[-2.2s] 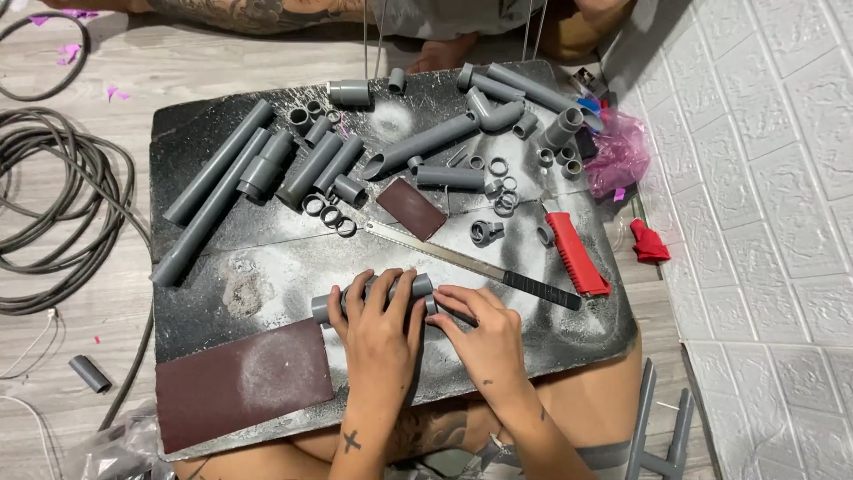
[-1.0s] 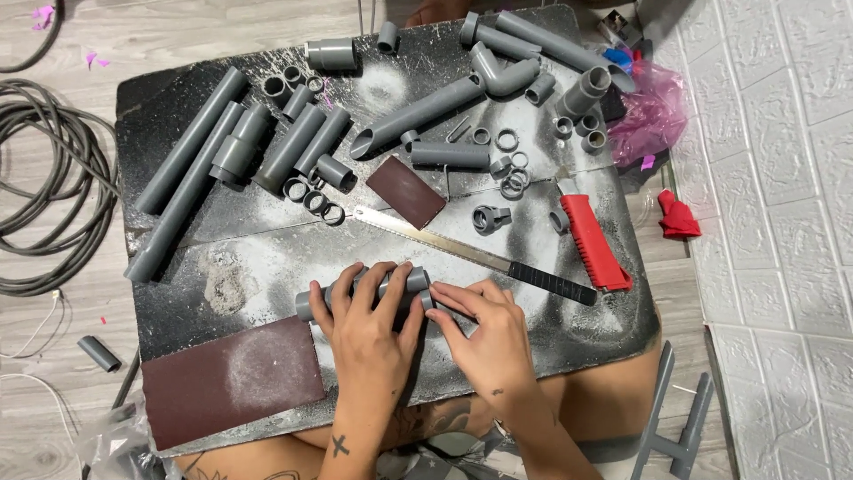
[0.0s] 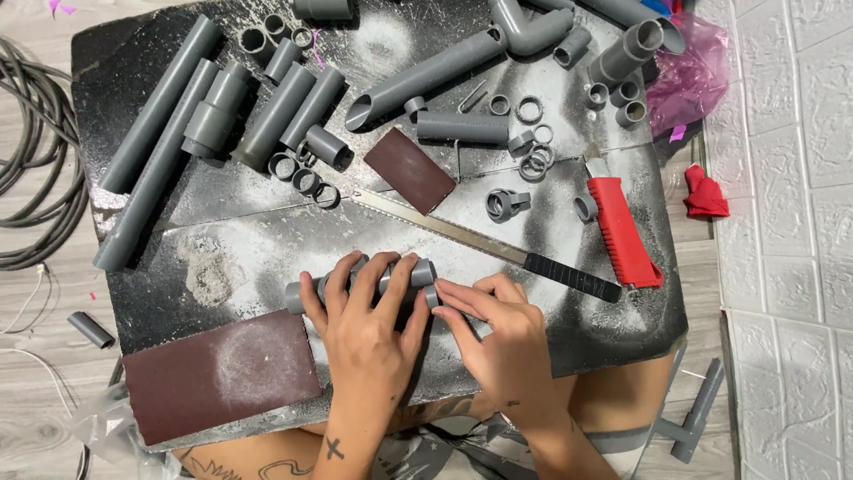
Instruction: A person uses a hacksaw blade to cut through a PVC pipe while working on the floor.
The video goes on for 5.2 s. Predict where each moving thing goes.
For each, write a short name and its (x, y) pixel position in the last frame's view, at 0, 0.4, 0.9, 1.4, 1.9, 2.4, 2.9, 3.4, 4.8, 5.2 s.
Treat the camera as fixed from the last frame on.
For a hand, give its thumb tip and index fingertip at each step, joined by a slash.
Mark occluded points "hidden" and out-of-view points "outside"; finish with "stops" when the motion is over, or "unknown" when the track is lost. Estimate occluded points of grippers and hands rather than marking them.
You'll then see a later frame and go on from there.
hacksaw blade with black handle: (485, 244) (485, 244) (486, 248) (490, 278) (452, 307) (445, 314) (444, 312) (446, 317) (432, 322) (435, 321)
gray PVC pipe with sleeve: (361, 287) (361, 289) (363, 298) (364, 305) (364, 301) stops
small gray PVC ring: (432, 297) (431, 299) (437, 310) (438, 314) (436, 309) stops
left hand: (423, 296)/(412, 257) (422, 298)/(409, 261) (426, 298)/(419, 267) (427, 310)/(414, 275) (423, 306)/(415, 268) (423, 304)/(414, 263) (424, 303)/(411, 265) (423, 302)/(412, 264) (417, 302)/(407, 266) (419, 303)/(406, 267)
right hand: (439, 319)/(438, 285) (442, 320)/(440, 285) (557, 297)/(542, 276) (535, 350)/(541, 323) (464, 420)/(481, 367) (461, 426)/(472, 374) (461, 401)/(470, 389) (463, 398)/(471, 403) (440, 417)/(457, 388) (445, 429)/(459, 399)

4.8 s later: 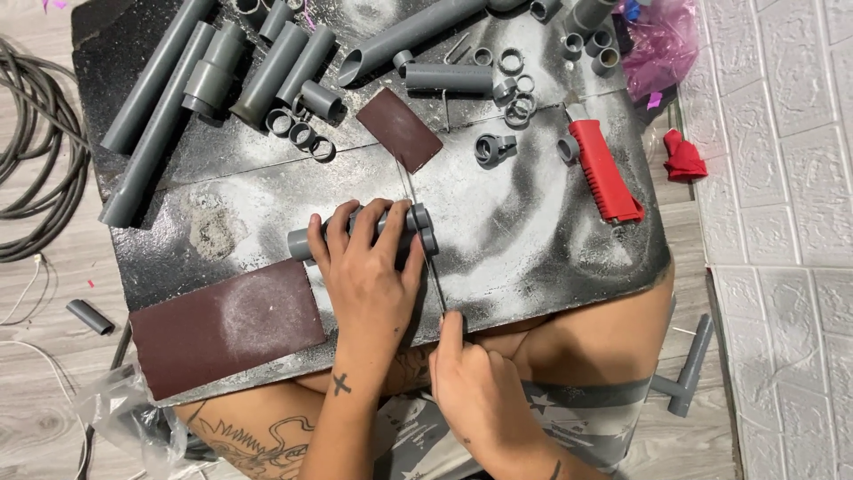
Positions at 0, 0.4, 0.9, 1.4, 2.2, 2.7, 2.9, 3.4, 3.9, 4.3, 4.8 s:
hacksaw blade with black handle: (432, 271) (433, 270) (503, 269) (491, 277) (468, 144) (451, 134) (446, 141) (495, 136) (458, 147) (440, 159) (437, 161)
gray PVC pipe with sleeve: (359, 232) (358, 234) (360, 248) (380, 250) (376, 256) (374, 257) (374, 258) (380, 257) (380, 257) (377, 263) (373, 262)
small gray PVC ring: (429, 243) (429, 244) (432, 252) (448, 252) (448, 253) (444, 250) (444, 250) (484, 241) (459, 251) (450, 254) (449, 250)
left hand: (415, 238)/(403, 203) (416, 239)/(402, 202) (419, 246)/(404, 217) (435, 247)/(419, 216) (434, 245)/(418, 219) (434, 243)/(415, 220) (435, 246)/(417, 220) (323, 232)/(309, 217) (410, 261)/(401, 217) (441, 251)/(422, 221) (438, 247)/(422, 221)
right hand: (441, 353)/(457, 327) (446, 361)/(458, 333) (506, 363)/(521, 344) (510, 357)/(514, 352) (442, 264)/(465, 269) (441, 260)/(461, 263) (443, 262)/(460, 267) (492, 247)/(503, 260) (474, 257)/(475, 247) (453, 265)/(467, 274) (452, 265)/(464, 278)

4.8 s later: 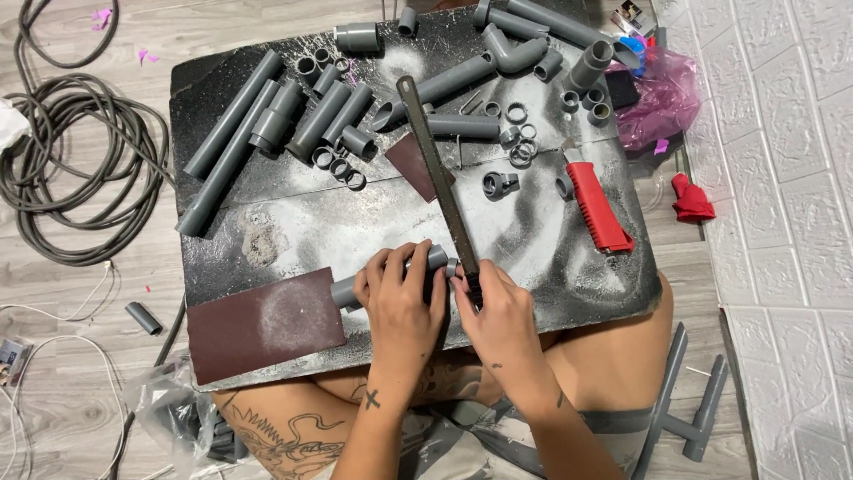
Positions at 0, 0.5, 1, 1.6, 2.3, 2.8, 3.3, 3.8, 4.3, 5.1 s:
hacksaw blade with black handle: (443, 193) (440, 200) (449, 197) (449, 198) (446, 201) (430, 203) (425, 200) (450, 224) (437, 250) (442, 279)
right hand: (454, 281)/(464, 292) (455, 287)/(467, 297) (454, 288)/(468, 304) (456, 288)/(464, 298) (451, 291)/(464, 304) (447, 291)/(463, 312) (446, 289)/(462, 308) (468, 323)/(479, 317) (456, 343)/(467, 334) (457, 349)/(470, 352)

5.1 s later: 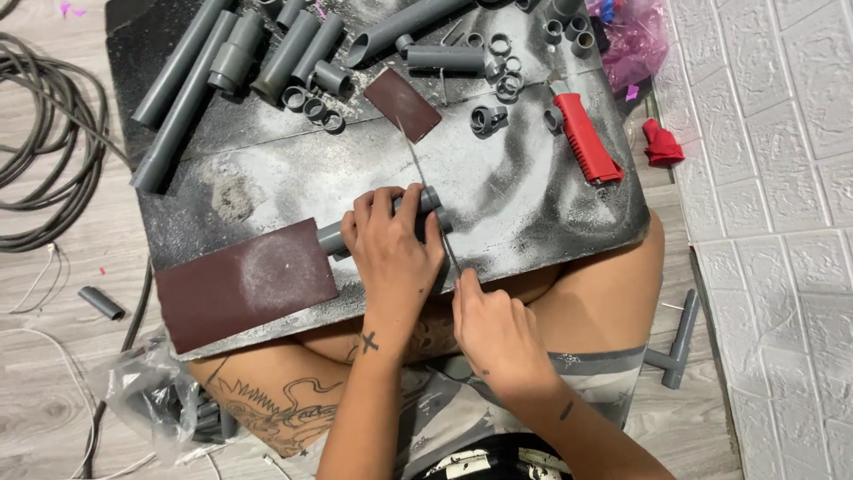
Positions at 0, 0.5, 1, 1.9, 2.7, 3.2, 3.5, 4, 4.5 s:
hacksaw blade with black handle: (439, 224) (449, 253) (436, 233) (431, 223) stops
right hand: (460, 292)/(473, 295) (465, 304)/(477, 304) (457, 299)/(471, 308) (466, 311)/(468, 297) stops

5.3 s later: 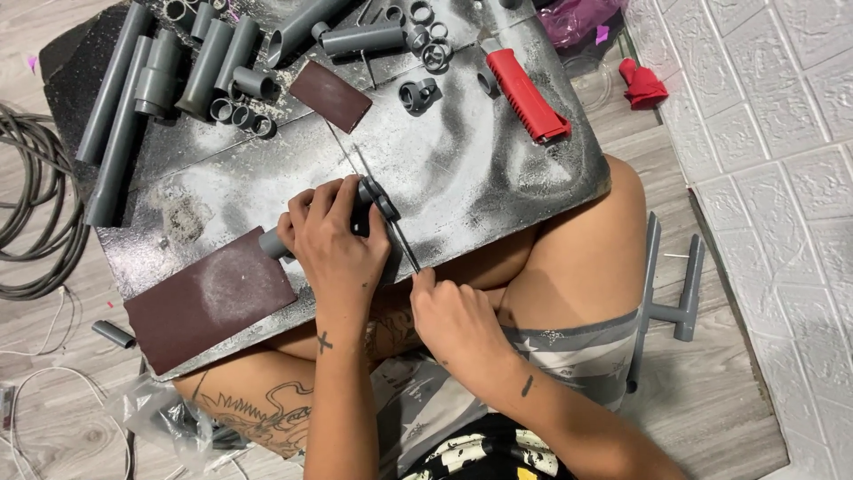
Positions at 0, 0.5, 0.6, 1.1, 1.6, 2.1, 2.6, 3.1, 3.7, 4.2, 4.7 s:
hacksaw blade with black handle: (386, 220) (389, 224) (389, 221) (398, 235) (396, 227) (392, 221) (394, 222) (395, 221) (395, 220) (392, 217) (390, 214)

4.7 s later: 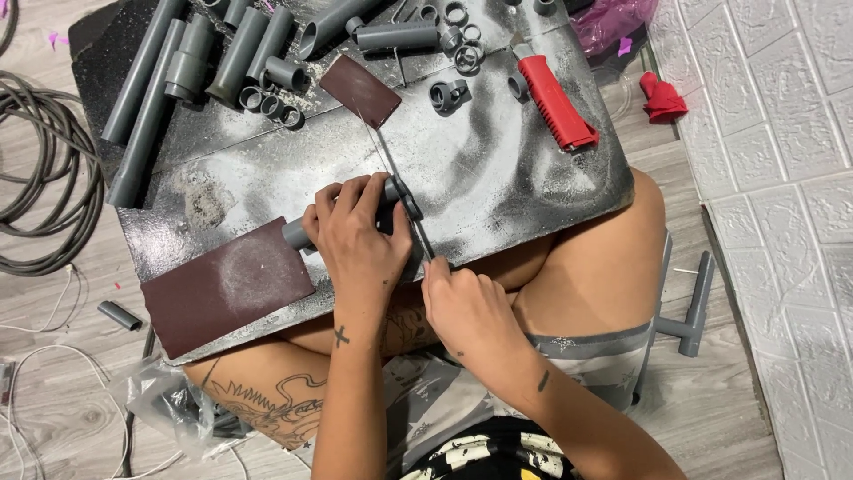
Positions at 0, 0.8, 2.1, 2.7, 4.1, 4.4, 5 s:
hacksaw blade with black handle: (411, 213) (409, 211) (409, 214) (431, 217) (369, 43) outside (324, 44)
gray PVC pipe with sleeve: (343, 212) (343, 211) (342, 212) (346, 210) (321, 179) (306, 134) (301, 145)
left hand: (400, 207)/(386, 177) (399, 206)/(387, 177) (399, 206)/(385, 176) (400, 207)/(388, 176) (331, 125)/(321, 128) (257, 53)/(307, 70) (285, 119)/(295, 82)
right hand: (430, 274)/(442, 271) (430, 272)/(443, 267) (429, 273)/(444, 281) (438, 259)/(447, 276) (421, 124)/(430, 136) (387, 61)/(377, 70) (386, 71)/(368, 58)

